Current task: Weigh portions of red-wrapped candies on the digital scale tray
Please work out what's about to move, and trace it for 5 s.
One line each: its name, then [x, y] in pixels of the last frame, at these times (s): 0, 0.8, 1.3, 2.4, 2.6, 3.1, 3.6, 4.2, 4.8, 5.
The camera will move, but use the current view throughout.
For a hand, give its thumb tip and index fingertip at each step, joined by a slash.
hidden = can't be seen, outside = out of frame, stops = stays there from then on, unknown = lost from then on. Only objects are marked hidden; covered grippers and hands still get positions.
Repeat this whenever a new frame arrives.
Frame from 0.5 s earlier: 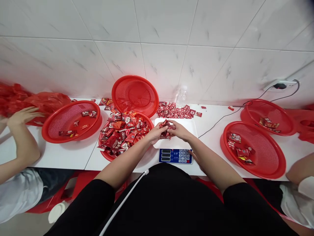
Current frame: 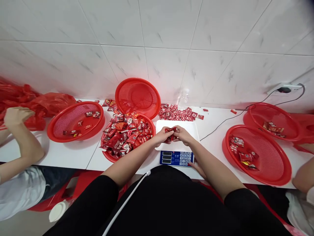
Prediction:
left hand: [174, 131]/[172, 130] [165, 135]/[164, 129] [163, 138]/[165, 130] [157, 137]/[161, 133] [157, 137]/[160, 133] [154, 136]/[158, 133] [149, 136]/[152, 132] [146, 137]/[146, 132] [149, 137]/[148, 130] [150, 139]/[149, 132]
right hand: [171, 133]/[172, 130] [176, 131]/[177, 130] [175, 133]/[175, 127] [184, 160]/[174, 153] [184, 159]/[174, 153] [184, 159]/[174, 153] [175, 160]/[172, 160] [170, 134]/[169, 133] [173, 136]/[172, 127] [170, 137]/[170, 127]

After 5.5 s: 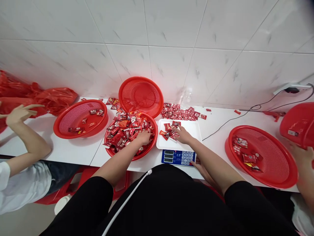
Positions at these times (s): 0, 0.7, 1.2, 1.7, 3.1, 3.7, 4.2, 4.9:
small bunch of red-wrapped candies: [170, 131] [172, 126] [171, 129] [171, 129] [165, 128] stops
handful of red and yellow candy packets: [149, 136] [163, 130] [183, 131] [186, 133] [180, 128] [184, 133] [182, 128] [162, 143]
left hand: [150, 141]/[151, 137] [161, 123]/[159, 125] [166, 135]/[167, 128] [165, 137]/[167, 133] [149, 139]/[149, 133] [142, 138]/[146, 138] unknown
right hand: [175, 137]/[173, 128] [167, 131]/[167, 124] [184, 130]/[187, 125] [175, 138]/[176, 130] [171, 133]/[175, 123] [172, 135]/[172, 131] [181, 125]/[181, 123] [163, 126]/[163, 125]

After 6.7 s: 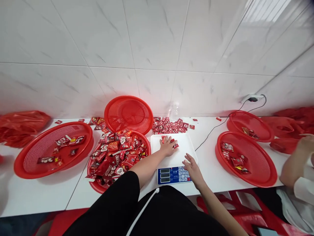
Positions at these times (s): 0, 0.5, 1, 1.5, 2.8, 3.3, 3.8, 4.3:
small bunch of red-wrapped candies: [170, 142] [166, 141] [75, 137] hidden hidden hidden hidden hidden
left hand: [178, 149]/[176, 141] [169, 143]/[168, 141] [88, 137]/[82, 136] [136, 154]/[134, 144] [135, 148]/[140, 143] [162, 152]/[163, 138] [165, 154]/[164, 144] [162, 157]/[166, 151]
right hand: [185, 161]/[186, 153] [186, 162]/[186, 155] [173, 164]/[173, 157] [174, 164]/[173, 157] [178, 162]/[177, 156] [179, 158]/[179, 152] [171, 156]/[171, 144] [177, 157]/[171, 150]

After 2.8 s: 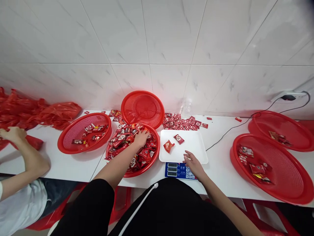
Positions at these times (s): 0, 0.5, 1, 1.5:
left hand: [145, 139]/[150, 135] [170, 145]/[171, 132] [173, 148]/[173, 138] [170, 150]/[174, 145]
right hand: [185, 157]/[185, 151] [186, 153]/[187, 148] [179, 150]/[180, 139] [185, 153]/[179, 145]

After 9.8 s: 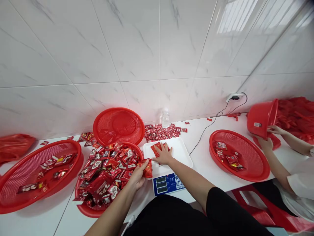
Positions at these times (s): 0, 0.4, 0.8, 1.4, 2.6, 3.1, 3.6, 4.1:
bunch of red candy packets: [147, 168] [147, 169] [153, 166] [156, 162] [161, 158] [161, 158] [175, 154] [178, 154]
few large red candy packets: [158, 149] [163, 155] [169, 146] [168, 151] hidden hidden hidden hidden
left hand: [149, 161]/[150, 162] [150, 163]/[149, 163] [154, 159]/[155, 160] [160, 155]/[158, 153] [161, 149]/[165, 151] [165, 153]/[165, 150] [177, 155]/[174, 146] [180, 157]/[176, 144]
right hand: [153, 160]/[155, 147] [166, 158]/[163, 152] [167, 143]/[165, 145] [167, 148]/[163, 152] [161, 151]/[159, 145] [165, 151]/[165, 145] [176, 146]/[166, 152] [179, 146]/[172, 150]

